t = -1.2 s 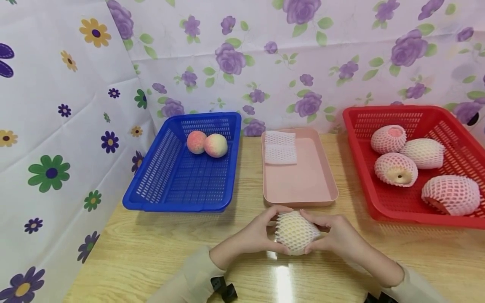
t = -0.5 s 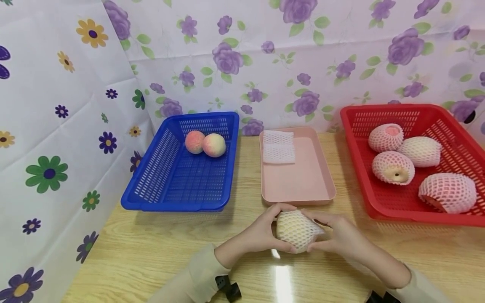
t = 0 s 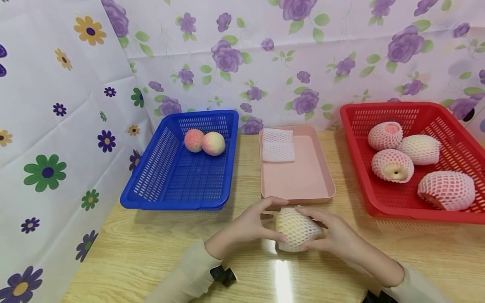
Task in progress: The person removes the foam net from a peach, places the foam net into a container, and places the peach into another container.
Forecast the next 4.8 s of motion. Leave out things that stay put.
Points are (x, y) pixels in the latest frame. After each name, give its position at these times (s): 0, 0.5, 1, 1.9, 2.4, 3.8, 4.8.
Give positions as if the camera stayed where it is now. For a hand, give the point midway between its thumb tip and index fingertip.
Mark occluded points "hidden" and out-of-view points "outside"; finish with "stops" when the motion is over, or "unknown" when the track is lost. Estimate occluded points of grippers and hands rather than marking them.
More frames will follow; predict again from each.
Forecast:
large yellow peach: (293, 229) (291, 228) (290, 228) (290, 228) (285, 229) (272, 228) (254, 211)
white foam net: (299, 229) (296, 228) (297, 228) (300, 228) (302, 229) (307, 226) (314, 210)
left hand: (283, 219) (282, 221) (282, 221) (283, 221) (279, 223) (270, 225) (248, 207)
right hand: (293, 225) (297, 224) (300, 223) (296, 223) (296, 224) (310, 222) (321, 201)

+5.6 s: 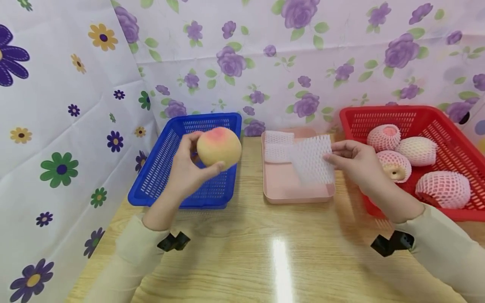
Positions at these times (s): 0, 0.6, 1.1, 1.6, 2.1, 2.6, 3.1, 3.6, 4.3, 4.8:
large yellow peach: (219, 149) (200, 119) (190, 123) (192, 128) (196, 142) (194, 151) (195, 159) stops
white foam net: (313, 160) (307, 132) (307, 128) (306, 133) (306, 139) (303, 143) stops
left hand: (213, 150) (197, 120) (188, 123) (189, 129) (192, 142) (190, 153) (191, 159) (193, 160) (187, 138) (206, 122)
right hand: (321, 153) (315, 126) (314, 123) (313, 129) (315, 134) (312, 138) (311, 140) (309, 138) (311, 123) (314, 110)

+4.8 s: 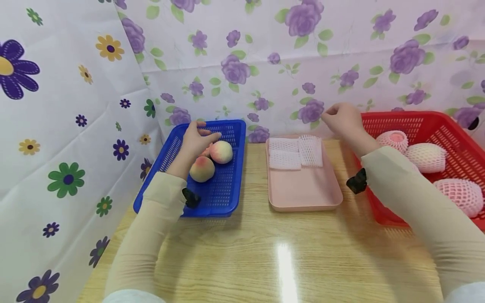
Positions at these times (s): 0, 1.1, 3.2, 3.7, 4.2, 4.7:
red peach in pink foam net: (393, 141) (393, 141) (393, 141) (393, 141) (384, 144) (380, 143)
left hand: (211, 129) (271, 146) (357, 186) (366, 188) stops
right hand: (320, 116) (369, 104) (386, 136) (387, 137) (383, 144) (375, 141)

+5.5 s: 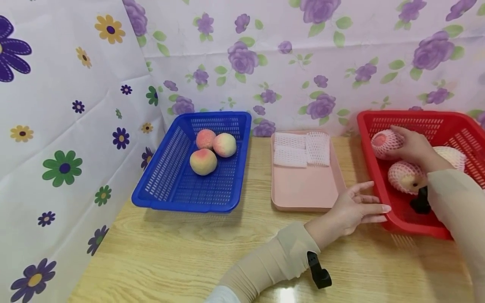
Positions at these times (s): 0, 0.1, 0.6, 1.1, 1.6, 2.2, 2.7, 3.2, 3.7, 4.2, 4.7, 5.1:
red peach in pink foam net: (388, 144) (388, 144) (388, 144) (388, 146) (387, 142) (387, 137) (392, 128) (393, 131) (385, 143) (382, 151) (385, 159) (374, 168)
left hand: (375, 193) (374, 193) (375, 194) (375, 193) (375, 193) (375, 191) (375, 191) (376, 191) (375, 191) (367, 190) (353, 169) (352, 168)
right hand: (379, 139) (378, 139) (380, 142) (382, 143) (380, 140) (381, 135) (385, 125) (387, 128) (381, 141) (381, 148) (383, 155) (371, 162)

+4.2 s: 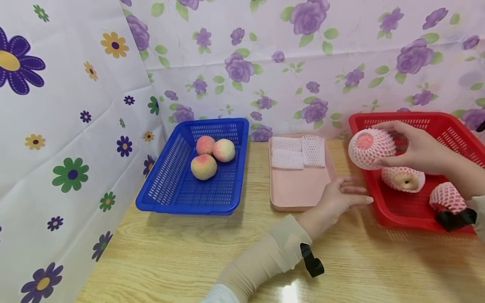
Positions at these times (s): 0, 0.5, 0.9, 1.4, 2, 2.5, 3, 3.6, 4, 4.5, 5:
red peach in pink foam net: (371, 149) (374, 156) (364, 164) (354, 168) (338, 175) (323, 196) (310, 215) (305, 232) (305, 240) (310, 233) (309, 235)
left hand: (359, 187) (345, 167) (344, 166) (334, 170) (316, 176) (305, 193) (297, 213) (293, 230) (291, 235) (287, 225) (288, 218)
right hand: (370, 147) (372, 153) (362, 160) (351, 165) (340, 171) (326, 191) (313, 210) (305, 227) (303, 234) (307, 229) (311, 224)

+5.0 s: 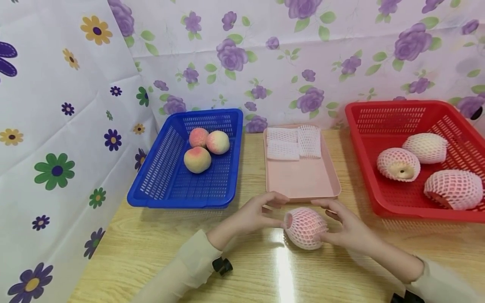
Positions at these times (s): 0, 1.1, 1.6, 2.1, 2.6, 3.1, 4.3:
red peach in pink foam net: (305, 228) (306, 226) (305, 212) (299, 205) stops
left hand: (284, 211) (296, 218) (291, 207) (284, 198) (286, 199) (288, 201) (290, 200)
right hand: (307, 217) (309, 217) (305, 204) (297, 199) (301, 200) stops

